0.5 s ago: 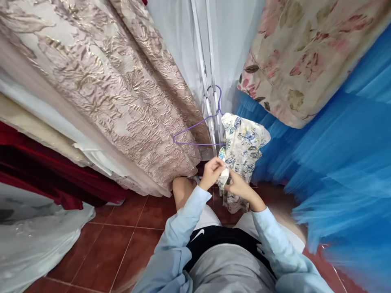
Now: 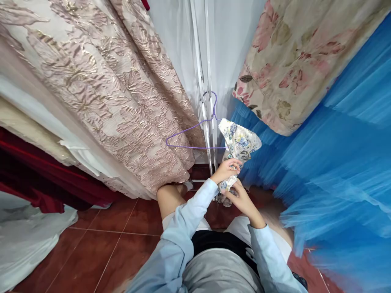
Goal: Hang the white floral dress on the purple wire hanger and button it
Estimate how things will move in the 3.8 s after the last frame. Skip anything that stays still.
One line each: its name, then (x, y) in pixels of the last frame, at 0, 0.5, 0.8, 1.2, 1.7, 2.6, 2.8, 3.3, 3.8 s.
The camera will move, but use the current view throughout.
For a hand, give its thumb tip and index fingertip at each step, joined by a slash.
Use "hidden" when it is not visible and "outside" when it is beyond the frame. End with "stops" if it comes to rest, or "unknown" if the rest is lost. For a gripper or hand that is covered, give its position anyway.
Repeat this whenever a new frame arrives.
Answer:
white floral dress: (237, 155) (241, 158) (243, 163) (242, 171) (237, 199) (215, 182) (216, 177) (207, 176) (194, 168)
left hand: (241, 173)/(242, 165) (240, 175)/(240, 167) (242, 180)/(243, 180) (235, 178)/(235, 185) (214, 189)/(206, 194) (190, 137)/(189, 141) (192, 142)/(188, 145) (185, 130)/(184, 136) (164, 117)/(164, 124)
right hand: (223, 191)/(222, 186) (236, 182)/(232, 183) (240, 182)/(235, 183) (239, 185)/(236, 189) (268, 182)/(263, 185) (241, 176)/(236, 177) (249, 154)/(244, 156) (224, 147)/(222, 152) (223, 148)/(221, 153)

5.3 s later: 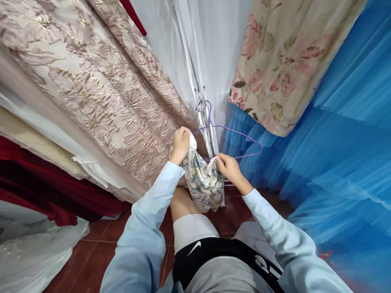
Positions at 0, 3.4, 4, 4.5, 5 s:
white floral dress: (202, 177) (206, 170) (212, 168) (211, 166) (219, 166)
left hand: (190, 130)/(190, 136) (187, 182)/(191, 176) (219, 201)/(222, 196) (215, 193)/(220, 188) (204, 131)/(209, 128)
right hand: (216, 159)/(214, 163) (216, 195)/(225, 204) (220, 197)/(226, 205) (218, 197)/(219, 199) (222, 202)/(225, 205)

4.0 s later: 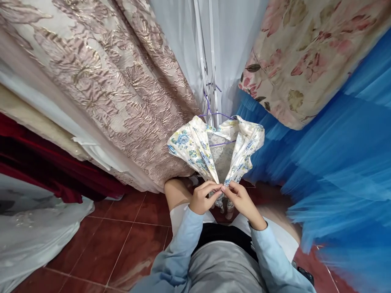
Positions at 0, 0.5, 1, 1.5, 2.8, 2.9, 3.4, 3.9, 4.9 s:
white floral dress: (216, 159) (215, 157) (223, 157) (221, 157) (222, 161) (224, 161) (235, 190) (237, 186) (212, 163)
left hand: (220, 192)/(224, 187) (217, 184)/(222, 179) (210, 119)/(216, 115) (209, 135)/(214, 133) unknown
right hand: (222, 188)/(228, 196) (220, 188)/(220, 190) (224, 192)/(226, 196) (208, 133)/(211, 141) (209, 175)/(210, 177) (212, 182)/(210, 179) (243, 163)/(240, 167) (241, 163)/(239, 165) (239, 131)/(238, 130)

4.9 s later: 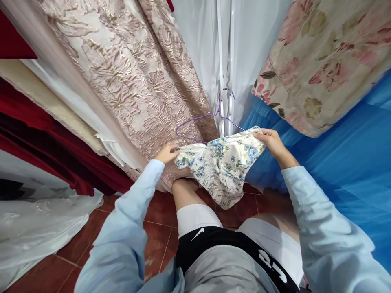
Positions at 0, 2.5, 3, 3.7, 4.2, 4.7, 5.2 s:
white floral dress: (223, 165) hidden (222, 164) (228, 164) (232, 163) (232, 159) (234, 157)
purple wire hanger: (218, 125) hidden hidden (232, 127) stops
right hand: (252, 136)/(251, 135) (219, 212)/(216, 215) (230, 189)/(232, 186) (236, 191)/(240, 197) (238, 191)/(239, 194) (237, 190)/(240, 194) (230, 194)/(236, 200)

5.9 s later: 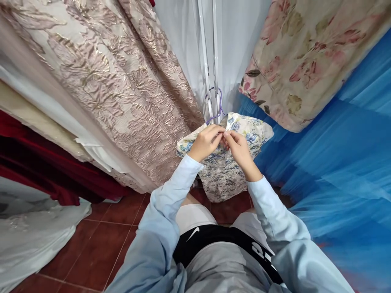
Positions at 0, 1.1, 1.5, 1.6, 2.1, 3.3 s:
white floral dress: (224, 159) (223, 157) (221, 152) (224, 154) (242, 152) (247, 186)
left hand: (223, 135)/(225, 134) (215, 123)/(210, 126) (166, 131)/(168, 136) (170, 140)/(170, 146) (231, 168)/(227, 168) (217, 182)/(209, 185)
right hand: (225, 133)/(223, 142) (223, 140)/(221, 145) (223, 164)/(221, 168) (222, 166)/(220, 170) (224, 182)/(222, 174) (283, 153)/(285, 159)

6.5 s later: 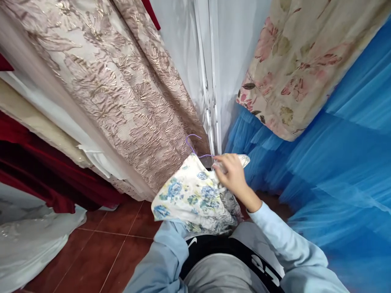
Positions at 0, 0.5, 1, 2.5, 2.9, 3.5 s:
white floral dress: (197, 198) (189, 172) (206, 165) (214, 163) (219, 163) (217, 164)
right hand: (214, 166)/(214, 158) (231, 132)/(236, 140) (248, 134)/(250, 142) (230, 196)/(230, 194) unknown

